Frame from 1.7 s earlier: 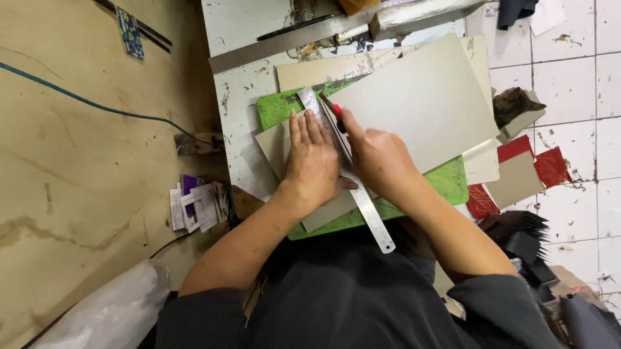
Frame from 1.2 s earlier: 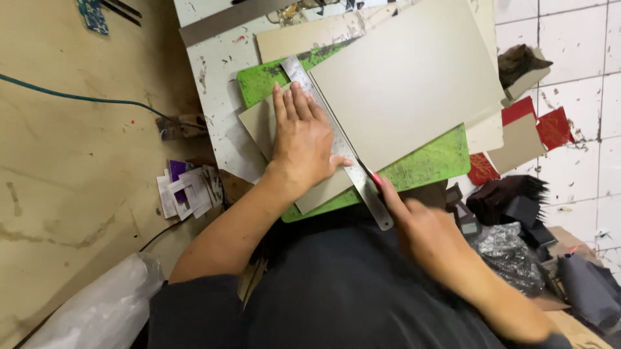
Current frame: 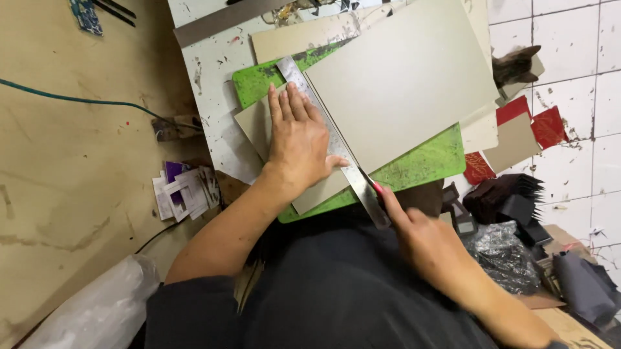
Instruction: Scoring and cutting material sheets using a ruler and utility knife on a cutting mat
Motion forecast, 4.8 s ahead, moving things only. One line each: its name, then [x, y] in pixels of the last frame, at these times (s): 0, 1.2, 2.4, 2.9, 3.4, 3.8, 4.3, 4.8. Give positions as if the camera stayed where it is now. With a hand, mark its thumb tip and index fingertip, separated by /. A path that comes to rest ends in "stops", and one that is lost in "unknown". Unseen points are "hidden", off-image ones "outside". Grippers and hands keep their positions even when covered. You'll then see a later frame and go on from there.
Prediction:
red utility knife: [379, 191] [372, 181] [355, 151] [397, 93] stops
short steel ruler: [334, 143] [335, 145] [333, 145] [330, 146] [336, 141] [346, 147] [362, 206] [362, 206]
small grey cardboard piece: [262, 134] [262, 138] [260, 141] [305, 159] [294, 164] [269, 176] [341, 117] [337, 133]
bunch of small grey cardboard pieces: hidden hidden hidden hidden hidden hidden [317, 114] [310, 129]
left hand: [345, 167]/[304, 98] [344, 167]/[304, 100] [339, 168]/[301, 100] [297, 134]/[252, 102] [260, 123]/[249, 136] [202, 162]/[196, 172] [343, 147]/[298, 94] [334, 157]/[302, 100]
right hand: [406, 235]/[385, 188] [397, 221]/[375, 179] [379, 183]/[360, 149] [337, 165]/[348, 123] [349, 151]/[353, 122] [377, 177]/[365, 138] [384, 190]/[378, 160] [386, 210]/[368, 166]

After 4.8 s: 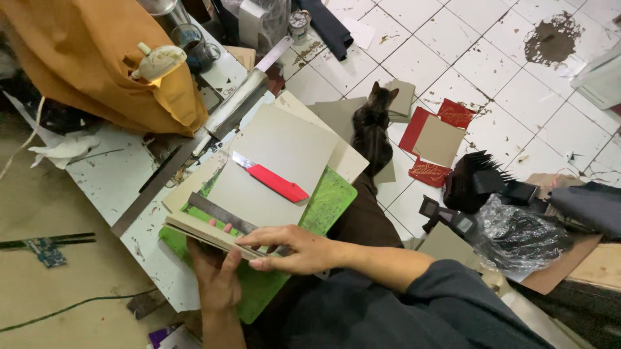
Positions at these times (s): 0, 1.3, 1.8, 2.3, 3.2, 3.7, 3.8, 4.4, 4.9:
red utility knife: [272, 179] [272, 179] [272, 179] [272, 179] [272, 179] [257, 182] [259, 179] [301, 242] [301, 255]
short steel ruler: [250, 231] [250, 231] [250, 231] [250, 231] [250, 231] [250, 231] [250, 231] [299, 310] [306, 297]
stack of large grey cardboard sheets: [274, 165] [274, 165] [274, 165] [274, 165] [274, 165] [273, 168] [274, 167] [274, 178] [269, 181]
small grey cardboard piece: [213, 235] [257, 226] [252, 223] [247, 219] [248, 223] [252, 234] [253, 233] [253, 236] [247, 226]
bunch of small grey cardboard pieces: [212, 240] [399, 157] [450, 99] [447, 265] stops
left hand: [235, 249]/[196, 226] [259, 245]/[257, 198] unknown
right hand: [255, 265]/[234, 243] [434, 166]/[438, 150] [473, 101]/[479, 96] [406, 127]/[406, 121] [313, 205]/[311, 190] [270, 199]/[272, 177] [276, 194]/[273, 175] [302, 261]/[306, 238] [300, 288]/[311, 274]

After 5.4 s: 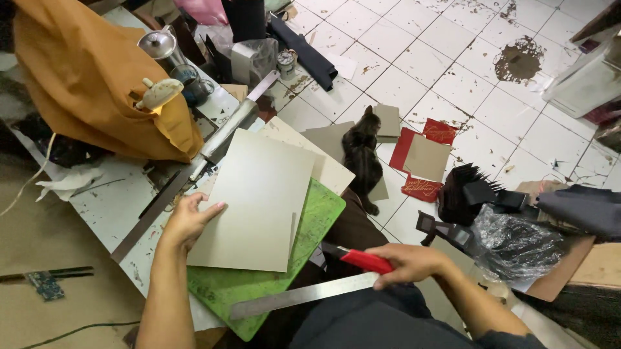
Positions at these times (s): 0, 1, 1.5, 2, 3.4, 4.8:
red utility knife: [361, 259] [292, 204] [277, 199] stops
short steel ruler: [310, 294] [286, 214] [268, 213] stops
stack of large grey cardboard sheets: [254, 199] [220, 242] [195, 232] [206, 255] [233, 278] [214, 271]
small grey cardboard piece: [243, 238] [234, 297] [235, 290] [236, 282] [262, 266] [250, 282]
left hand: [222, 202]/[210, 204] [189, 283]/[180, 290] [186, 285]/[174, 290] [220, 300]/[186, 301] [230, 296]/[212, 293] [208, 302]/[190, 296]
right hand: [375, 289]/[372, 275] [316, 217]/[307, 210] [309, 208]/[280, 196] [279, 260]/[272, 225] [458, 36]/[545, 2] [297, 265]/[286, 249]

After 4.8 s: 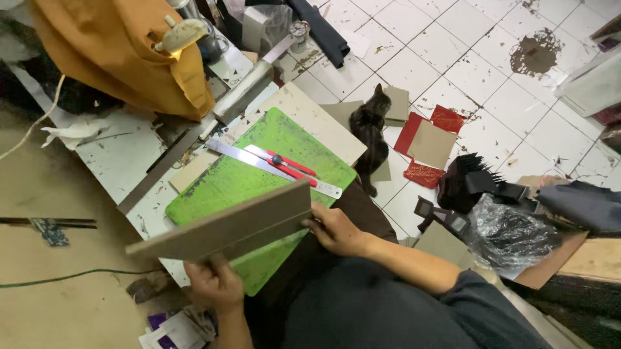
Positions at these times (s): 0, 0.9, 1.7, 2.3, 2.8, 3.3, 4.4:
stack of large grey cardboard sheets: [223, 223] [261, 211] [283, 165] [283, 165] [283, 165] hidden hidden
left hand: [214, 255]/[196, 248] [222, 204]/[211, 203] [361, 123]/[352, 100] [554, 54]/[545, 72] [598, 29]/[586, 38] outside outside
right hand: [307, 223]/[296, 207] [295, 249]/[291, 257] [385, 155]/[380, 164] outside/[611, 63] outside outside outside

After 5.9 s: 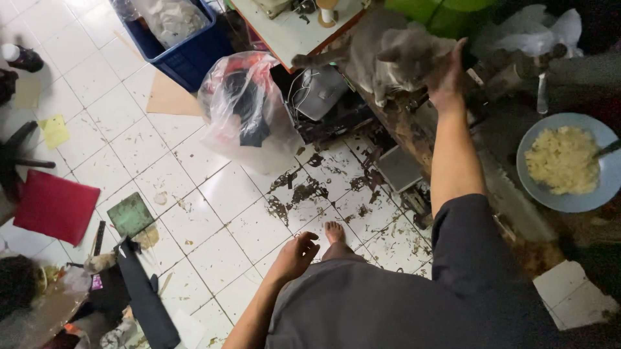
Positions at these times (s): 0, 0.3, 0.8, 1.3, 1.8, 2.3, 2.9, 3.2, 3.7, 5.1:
grey cat: [390, 53] [381, 57] [384, 65] [313, 163] [313, 163] [313, 163] [313, 163] hidden hidden hidden
left hand: [317, 247]/[317, 241] [323, 247]/[321, 236] [323, 250]/[321, 242] [301, 288]/[299, 279] outside outside outside outside outside outside
right hand: [467, 41]/[428, 28] [433, 42]/[400, 40] [422, 60]/[421, 68] [362, 131]/[356, 139] [277, 342]/[279, 333] outside outside outside outside outside

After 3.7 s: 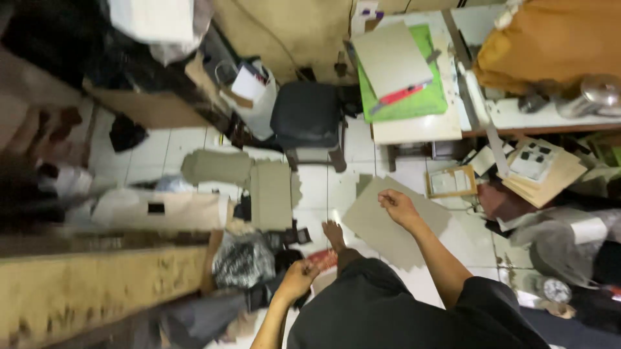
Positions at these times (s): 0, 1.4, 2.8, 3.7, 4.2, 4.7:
red utility knife: [400, 95] [413, 72] [427, 87] stops
short steel ruler: [432, 57] [432, 57] [432, 57] [432, 57] [388, 99] [392, 95]
stack of large grey cardboard sheets: [391, 60] [400, 38] [388, 12] [391, 23] [394, 41] [394, 42]
left hand: [320, 267]/[309, 276] [389, 61]/[401, 56] [388, 15]/[397, 0] [391, 34]/[403, 28] [402, 28]/[406, 28] [402, 27]/[405, 27]
right hand: [381, 198]/[378, 197] [397, 83]/[413, 74] [397, 71]/[406, 69] [363, 52]/[379, 44] [376, 90]/[386, 95] [381, 92]/[388, 97]

